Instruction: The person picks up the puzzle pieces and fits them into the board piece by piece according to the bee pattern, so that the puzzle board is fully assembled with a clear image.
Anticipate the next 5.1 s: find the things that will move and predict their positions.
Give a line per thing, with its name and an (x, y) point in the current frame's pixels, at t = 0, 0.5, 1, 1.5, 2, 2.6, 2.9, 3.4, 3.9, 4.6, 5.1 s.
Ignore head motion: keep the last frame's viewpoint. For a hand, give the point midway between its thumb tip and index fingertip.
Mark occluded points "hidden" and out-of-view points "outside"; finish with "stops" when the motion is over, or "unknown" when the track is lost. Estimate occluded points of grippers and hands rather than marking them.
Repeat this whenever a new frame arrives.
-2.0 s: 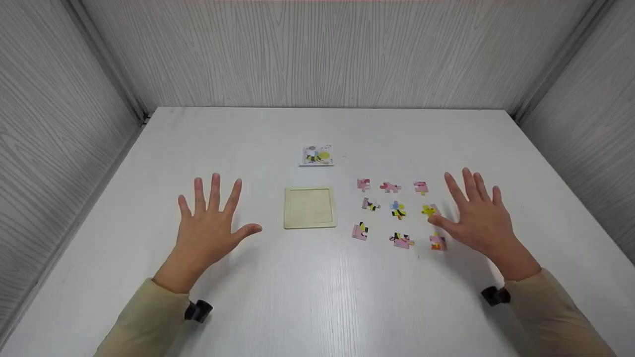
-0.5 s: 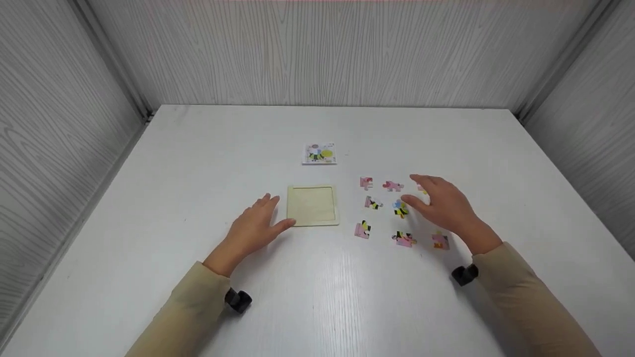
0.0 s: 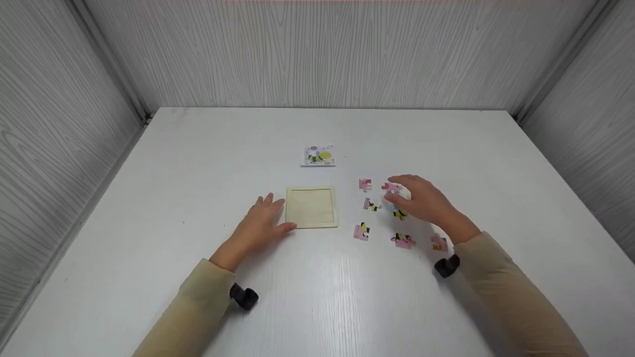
pink corner puzzle piece with red mark: (365, 184) (365, 184) (365, 184) (365, 183) (365, 185) (358, 181) (348, 183) (328, 188) (309, 195) (302, 202) (298, 202)
right hand: (382, 184) (375, 180) (368, 178) (365, 181) (365, 181) (358, 178) (348, 180) (329, 186) (312, 192) (303, 197) (300, 197)

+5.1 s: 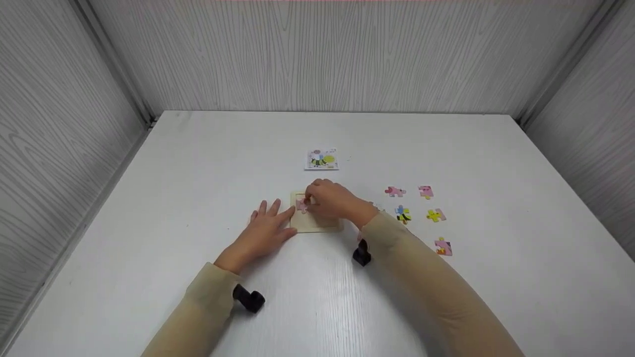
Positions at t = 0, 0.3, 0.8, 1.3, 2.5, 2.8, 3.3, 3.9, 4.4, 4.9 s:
right hand: (303, 200) (303, 197) (302, 197) (302, 195) (315, 195) (323, 197) (344, 190) (376, 182) (387, 183) (393, 186)

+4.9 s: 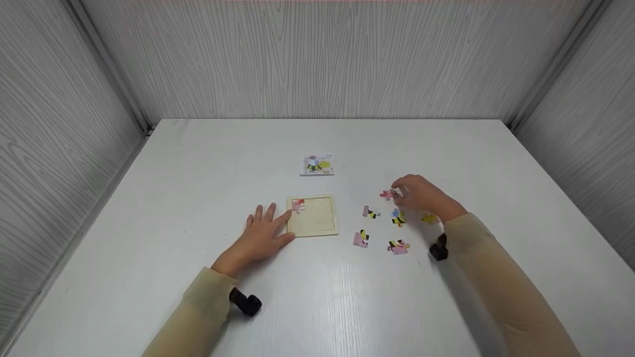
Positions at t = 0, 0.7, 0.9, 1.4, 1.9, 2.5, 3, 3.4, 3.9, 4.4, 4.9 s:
wide pink edge puzzle piece: (389, 195) (389, 195) (388, 195) (379, 194) (361, 196) (340, 201) (324, 204) (314, 204) (309, 205) stops
right hand: (389, 190) (389, 192) (389, 193) (380, 192) (362, 194) (341, 199) (326, 200) (317, 201) (312, 201) (311, 201) (306, 202)

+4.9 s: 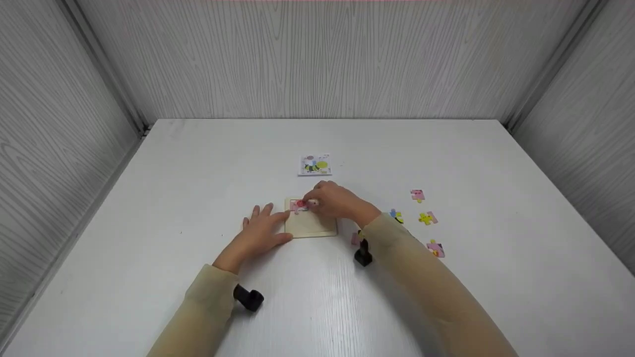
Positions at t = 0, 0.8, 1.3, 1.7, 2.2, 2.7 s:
right hand: (304, 202) (304, 202) (304, 203) (302, 203) (308, 202) (319, 202)

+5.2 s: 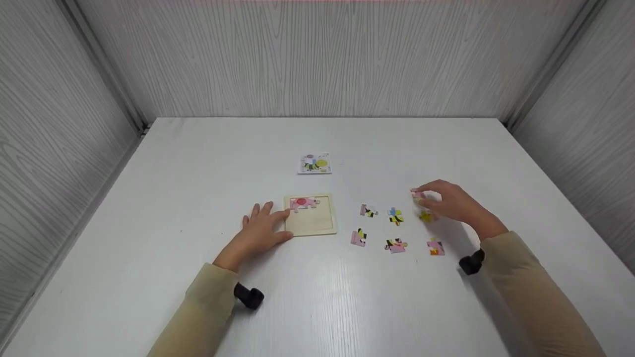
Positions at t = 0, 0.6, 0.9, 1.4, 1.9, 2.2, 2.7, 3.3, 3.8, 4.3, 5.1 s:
pink corner puzzle piece with yellow tab: (418, 194) (418, 194) (417, 194) (418, 195) (417, 197) (416, 194) (406, 195) (388, 196) (369, 196) (349, 199) (335, 199)
right hand: (413, 191) (416, 189) (414, 191) (414, 192) (416, 194) (415, 191) (405, 193) (386, 193) (368, 195) (348, 197) (334, 196)

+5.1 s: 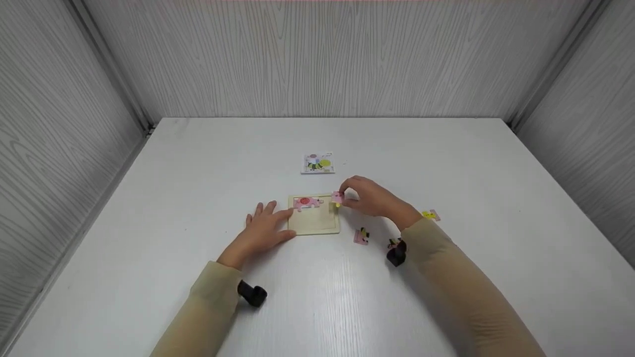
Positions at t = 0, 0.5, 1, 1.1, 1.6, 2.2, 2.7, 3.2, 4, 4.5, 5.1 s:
pink corner puzzle piece with yellow tab: (338, 198) (330, 200) (327, 202) stops
right hand: (337, 195) (329, 196) (325, 199) (325, 199) (324, 198) (319, 199) (319, 200) (326, 196) (348, 202) (363, 205) (369, 207)

